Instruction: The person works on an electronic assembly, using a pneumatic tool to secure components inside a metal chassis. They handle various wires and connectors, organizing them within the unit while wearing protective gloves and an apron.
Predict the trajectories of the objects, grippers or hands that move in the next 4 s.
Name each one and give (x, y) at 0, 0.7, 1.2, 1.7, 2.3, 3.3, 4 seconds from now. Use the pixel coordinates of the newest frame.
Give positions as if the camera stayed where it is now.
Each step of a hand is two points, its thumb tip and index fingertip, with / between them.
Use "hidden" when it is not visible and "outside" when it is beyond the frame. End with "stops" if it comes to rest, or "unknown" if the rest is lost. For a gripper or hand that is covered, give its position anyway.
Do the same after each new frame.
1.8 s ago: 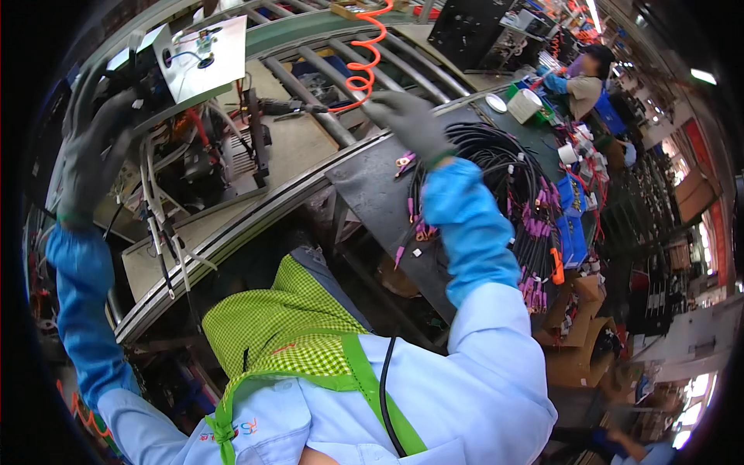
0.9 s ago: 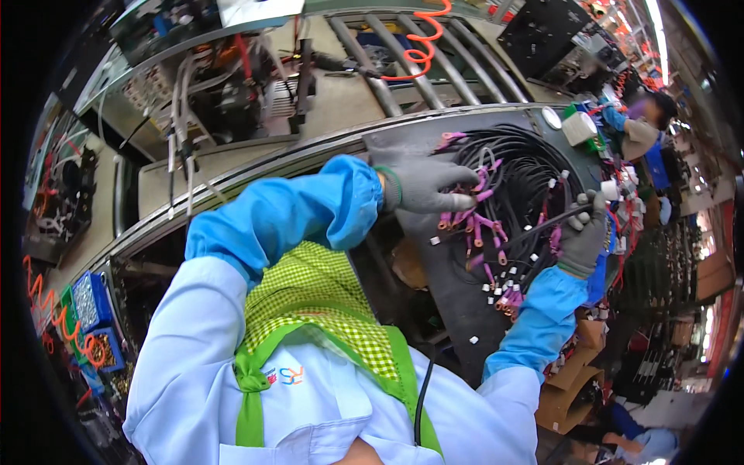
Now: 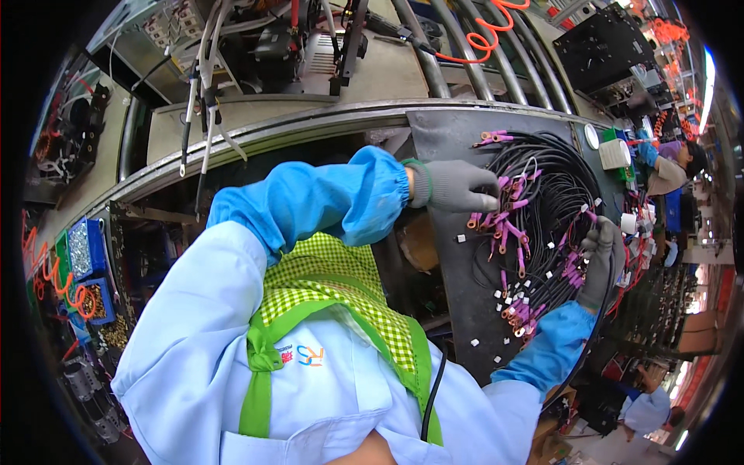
black cable with purple-sleeved lugs: (607, 296) (555, 301) (595, 317) (607, 337) (611, 396) (456, 172) (432, 208)
left hand: (494, 210)/(491, 198) (451, 219)/(454, 211) (443, 213)/(448, 206) (448, 205)/(450, 202) (515, 180)/(529, 151) (313, 145)/(327, 140) (316, 224)/(315, 216)
right hand: (609, 224)/(597, 219) (567, 219)/(572, 228) (616, 239)/(618, 244) (635, 245)/(633, 251) (662, 262)/(658, 258) (345, 119)/(337, 129) (694, 202)/(701, 161)

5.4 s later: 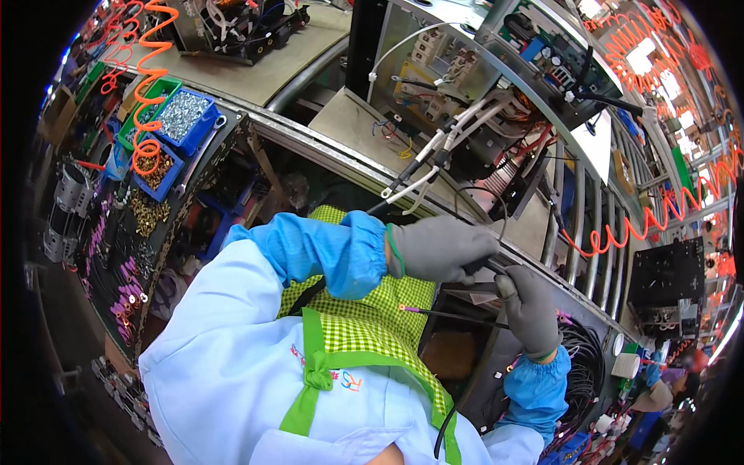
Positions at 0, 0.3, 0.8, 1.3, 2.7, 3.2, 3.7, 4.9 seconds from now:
black cable with purple-sleeved lugs: (494, 267) (506, 257) (517, 280) (484, 303) hidden hidden hidden hidden
left hand: (469, 278)/(492, 250) (488, 256)/(504, 221) (494, 295)/(517, 257) (463, 332)/(502, 275) (158, 118)/(157, 124) (163, 132)/(159, 132) (160, 123)/(159, 127) (118, 35)/(139, 18)
right hand: (501, 282)/(501, 272) (517, 276)/(516, 276) (527, 291)/(531, 288) (460, 297)/(491, 245) unknown

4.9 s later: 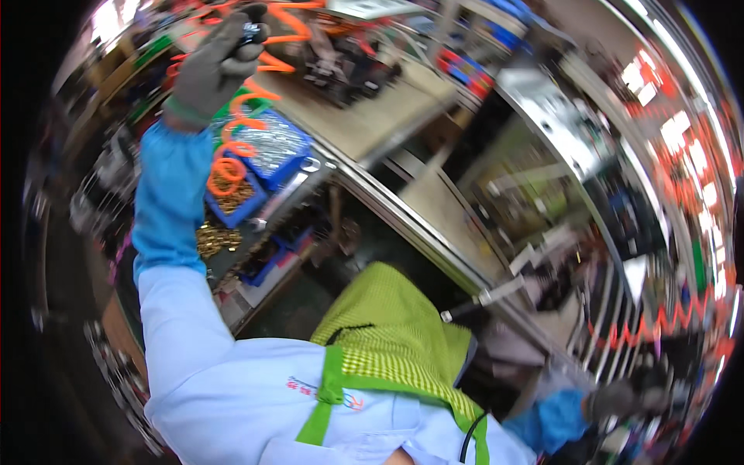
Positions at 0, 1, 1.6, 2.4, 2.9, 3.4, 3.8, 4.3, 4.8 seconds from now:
black cable with purple-sleeved lugs: hidden (591, 335) (593, 300) (591, 310) (591, 310) (591, 309) (590, 309) (585, 306) (581, 303)
left hand: (235, 25)/(265, 16) (577, 275)/(578, 273) (555, 282)/(556, 278) (553, 280)/(557, 275) (556, 279)/(559, 272) (555, 278)/(557, 272) (558, 280)/(558, 276) (553, 287)/(553, 278) (551, 287)/(554, 277)
right hand: (661, 386)/(667, 354) (600, 296)/(591, 289) (578, 260)/(569, 256) (585, 272)/(575, 270) (593, 275)/(581, 270) (593, 273)/(583, 271) (594, 275)/(582, 271) (587, 266)/(577, 265) (579, 263)/(572, 265)

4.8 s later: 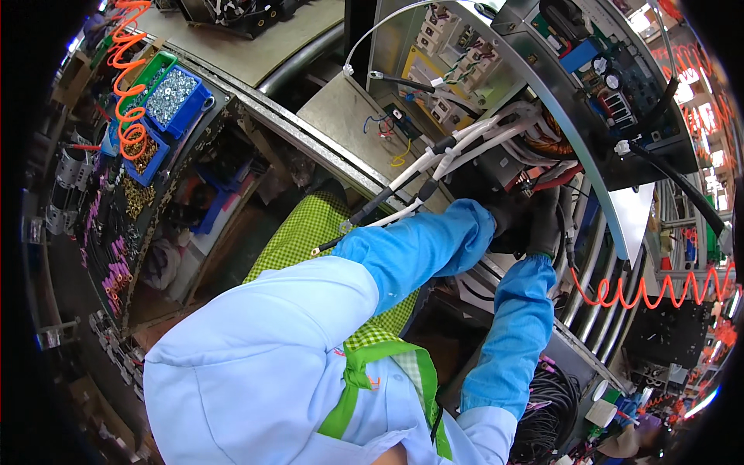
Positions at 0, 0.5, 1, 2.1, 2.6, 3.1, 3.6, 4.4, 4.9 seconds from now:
black cable with purple-sleeved lugs: (561, 242) (559, 236) (562, 231) (526, 217) (525, 215) (539, 228) (551, 213) (479, 290) (466, 289)
silver combination wrench: (188, 131) (188, 131) (188, 131) (188, 131) (188, 131) (188, 131) (191, 131) (196, 130) (186, 105)
left hand: (523, 216)/(528, 204) (531, 215)/(536, 204) (524, 219)/(531, 207) (507, 201)/(516, 190) (503, 198)/(506, 192) (517, 212)/(517, 208) (519, 220)/(526, 208) (187, 149)/(188, 148) (177, 147)/(175, 136)
right hand: (553, 186)/(546, 188) (550, 185)/(546, 187) (551, 186)/(547, 187) (527, 179)/(533, 177) (527, 175)/(535, 176) (537, 185)/(544, 187) (544, 180)/(544, 179) (561, 170)/(558, 169) (560, 185)/(558, 182)

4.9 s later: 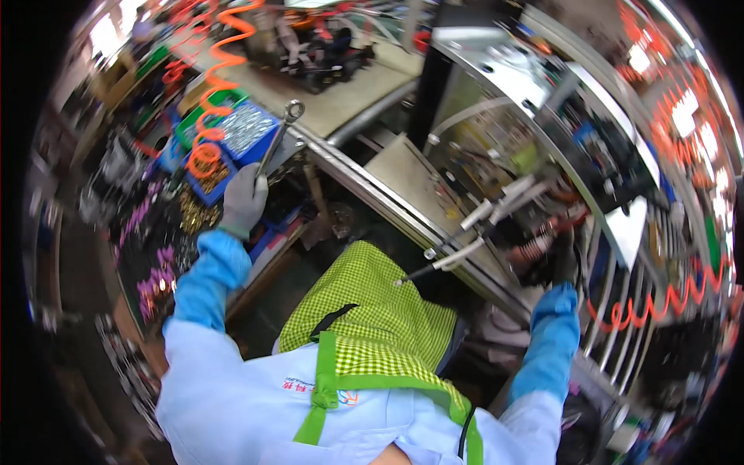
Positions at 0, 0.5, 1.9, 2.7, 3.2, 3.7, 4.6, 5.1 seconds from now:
black cable with purple-sleeved lugs: (500, 325) (575, 271) (573, 270) (575, 266) (580, 275) (573, 263) stops
silver combination wrench: (276, 142) (527, 281) (532, 240) (546, 242) (536, 259) (527, 275) stops
left hand: (262, 178)/(260, 167) (522, 298)/(521, 302) (521, 248)/(519, 252) (548, 263)/(540, 269) (550, 289)/(543, 283) (507, 306)/(524, 268) (543, 286)/(534, 272) (520, 309)/(533, 272)

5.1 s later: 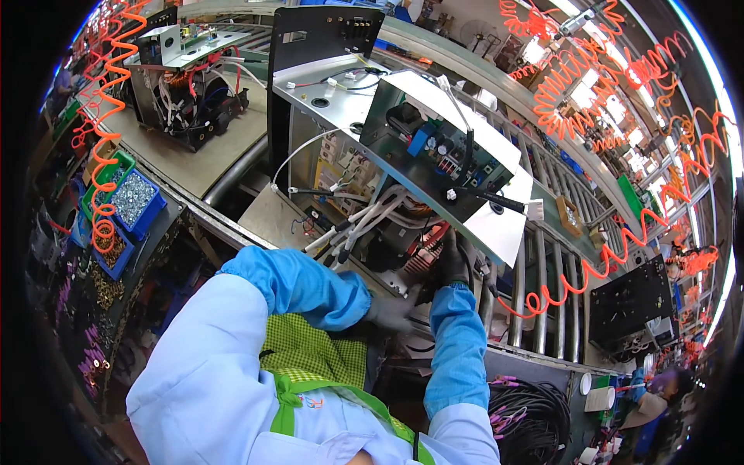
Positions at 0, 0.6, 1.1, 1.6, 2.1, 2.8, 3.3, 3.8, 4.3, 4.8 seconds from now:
black cable with purple-sleeved lugs: (467, 265) (469, 266) (466, 264) (468, 266) (472, 269) (469, 289) (459, 312) (464, 309) (448, 302) (448, 311)
silver combination wrench: (418, 291) (422, 291) (425, 291) (419, 287) (434, 274) (423, 278) (393, 288) (398, 302) (379, 286) (379, 286)
left hand: (419, 326)/(425, 287) (443, 296)/(435, 295) (417, 324)/(421, 285) (407, 329)/(416, 282) (442, 306)/(434, 293) (425, 304)/(425, 286) (392, 317)/(401, 307) (374, 300)/(377, 282) (419, 363)/(434, 338) (573, 199)/(578, 194)
right hand: (448, 232)/(452, 228) (455, 231)/(454, 230) (450, 230)/(450, 225) (451, 229)/(449, 231) (454, 232)/(451, 234) (446, 267)/(451, 268) (492, 295)/(491, 287) (535, 256)/(531, 246) (642, 344)/(636, 321) (471, 250)/(468, 242)

